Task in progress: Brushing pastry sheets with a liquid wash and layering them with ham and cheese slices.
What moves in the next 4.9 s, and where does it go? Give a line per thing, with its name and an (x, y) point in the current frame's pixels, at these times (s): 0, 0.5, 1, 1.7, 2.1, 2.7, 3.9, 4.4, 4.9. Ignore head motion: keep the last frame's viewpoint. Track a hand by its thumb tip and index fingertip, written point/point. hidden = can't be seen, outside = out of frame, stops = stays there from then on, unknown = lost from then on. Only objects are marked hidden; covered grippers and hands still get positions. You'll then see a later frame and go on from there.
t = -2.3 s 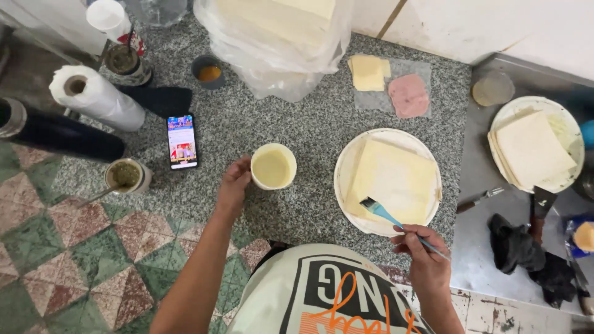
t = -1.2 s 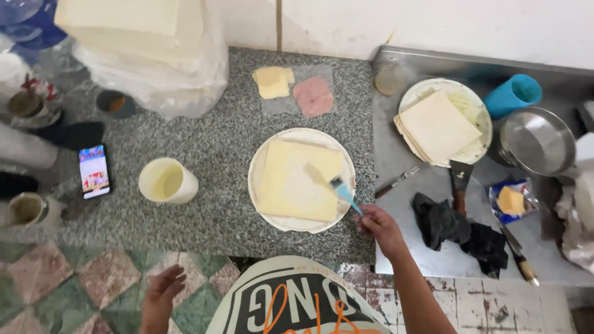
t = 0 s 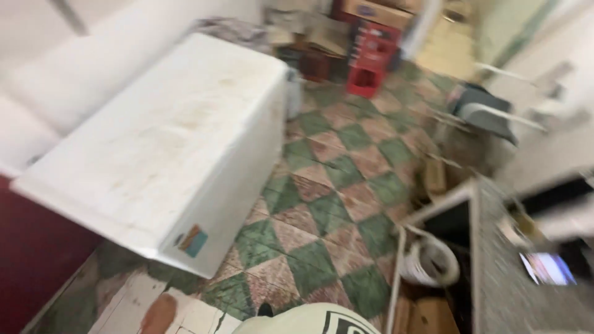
white chest freezer lid: (158, 139) (186, 128) (190, 87) (3, 47) outside outside outside hidden hidden
white plastic bag with yellow sauce pouch: hidden hidden hidden (148, 193) (149, 193) (130, 175) (336, 179) outside outside
left hand: (188, 306)/(185, 290) (141, 240)/(144, 245) (90, 239)/(94, 245) outside (53, 215)/(43, 207) (128, 229)/(124, 223) (333, 87)/(349, 88) outside outside

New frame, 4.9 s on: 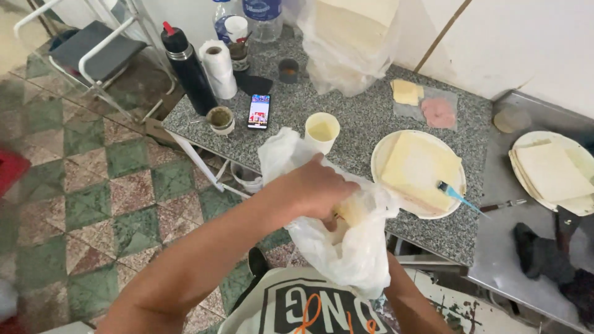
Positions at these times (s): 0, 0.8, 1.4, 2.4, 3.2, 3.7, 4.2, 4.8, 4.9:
white plastic bag with yellow sauce pouch: (343, 227) (347, 207) (370, 168) (362, 153) (350, 154) (346, 145) (346, 147) (341, 144) (341, 144)
left hand: (332, 232)/(351, 193) (310, 135)/(326, 129) (366, 158)/(378, 139) (352, 160)/(345, 140) (339, 152)/(342, 148) (346, 145)/(353, 143) (346, 161)/(351, 157) (345, 162)/(342, 163) (343, 161)/(341, 163)
right hand: (396, 211)/(383, 192) (393, 191)/(385, 182) (406, 175)/(394, 171) (356, 173)/(373, 152) (345, 162)/(363, 160) (329, 136)/(354, 135) (326, 130)/(351, 135) (317, 111)/(338, 125) (321, 114)/(342, 128)

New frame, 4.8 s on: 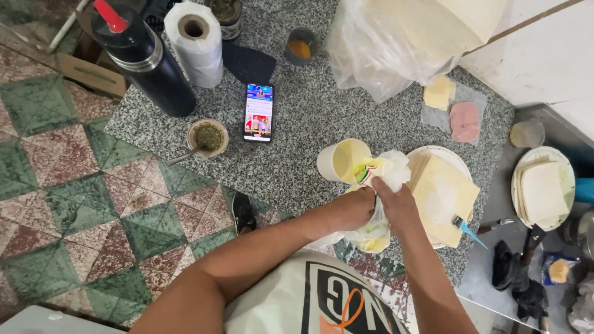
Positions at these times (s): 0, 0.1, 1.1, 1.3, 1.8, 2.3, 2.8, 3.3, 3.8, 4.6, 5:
white plastic bag with yellow sauce pouch: (379, 199) (378, 199) (377, 194) (377, 196) (382, 189) (379, 188) (384, 189) (382, 194) (380, 194) (373, 192) (378, 190)
left hand: (374, 211)/(366, 204) (372, 210)/(365, 206) (367, 204)/(365, 202) (375, 206)/(373, 204) (378, 202)/(372, 203) (373, 203)/(366, 200) (376, 202)/(372, 199) (383, 193)/(378, 191) (380, 190)/(371, 192) (369, 193)/(373, 191) (376, 197)/(371, 187)
right hand: (362, 167)/(377, 172) (365, 168)/(379, 173) (377, 172)/(381, 181) (368, 187)/(385, 174) (380, 176)/(388, 188) (378, 175)/(388, 178) (385, 193)/(394, 194) (348, 218)/(392, 187) (372, 216)/(385, 199) (372, 173)/(380, 179) (374, 181)/(377, 179)

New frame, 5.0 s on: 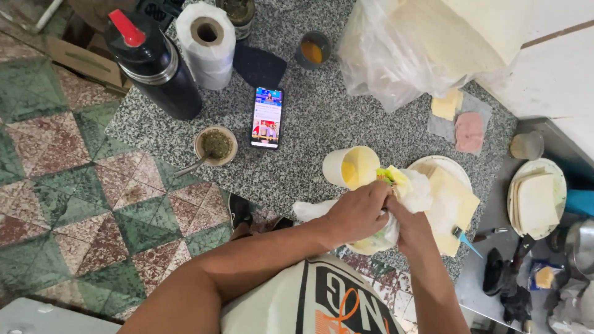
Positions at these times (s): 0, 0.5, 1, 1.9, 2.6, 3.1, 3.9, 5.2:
white plastic bag with yellow sauce pouch: (390, 204) (387, 200) (385, 199) (383, 197) (377, 205) (425, 243) (378, 263) outside
left hand: (388, 212)/(384, 202) (376, 215)/(373, 203) (379, 216)/(370, 205) (374, 209)/(366, 198) (370, 206)/(365, 205) (375, 236)/(387, 220) (373, 323)/(374, 300) outside
right hand: (386, 195)/(387, 192) (371, 189)/(395, 182) (375, 183)/(394, 186) (373, 176)/(390, 185) (378, 175)/(391, 184) (454, 241)/(446, 216) (376, 257)/(378, 225) outside

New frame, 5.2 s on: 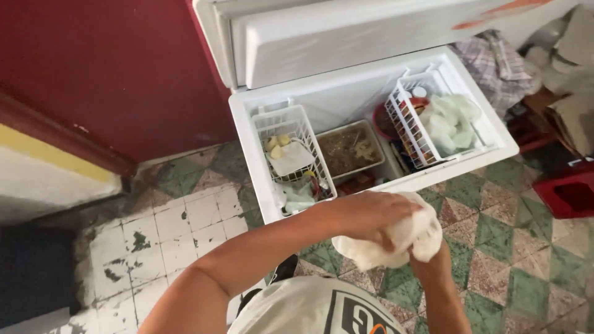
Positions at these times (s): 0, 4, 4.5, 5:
left hand: (395, 259)/(416, 211) outside outside unknown
right hand: (396, 230)/(415, 209) outside outside outside

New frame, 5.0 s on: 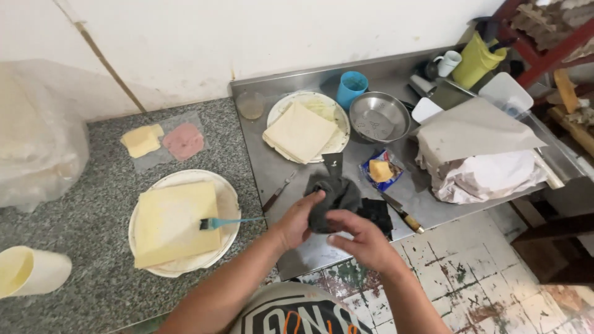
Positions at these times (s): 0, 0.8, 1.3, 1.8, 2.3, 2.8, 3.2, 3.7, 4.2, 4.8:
blue pastry brush: (223, 222) (223, 222) (223, 222) (223, 222) (223, 222) (223, 222) (223, 222) (223, 222) (223, 225) (150, 225)
dark grey cloth: (332, 199) (359, 230) (351, 224) (358, 208) (336, 230) (333, 229) (329, 224) (322, 216) (314, 216) (314, 216)
left hand: (328, 193)/(338, 190) (338, 243)/(330, 201) (350, 215)/(357, 214) (328, 195)/(347, 197) (342, 221)/(337, 218) (334, 226)/(332, 222) (331, 219)/(331, 204) (301, 218)/(294, 197) (136, 313)/(121, 304) (35, 295)/(13, 259)
right hand: (327, 242)/(323, 214) (373, 229)/(386, 212) (365, 218)/(373, 202) (359, 217)/(371, 204) (337, 233)/(333, 222) (330, 233)/(341, 215) (330, 238)/(332, 215) (319, 228)/(326, 203) (247, 232)/(240, 215) (195, 241)/(189, 235)

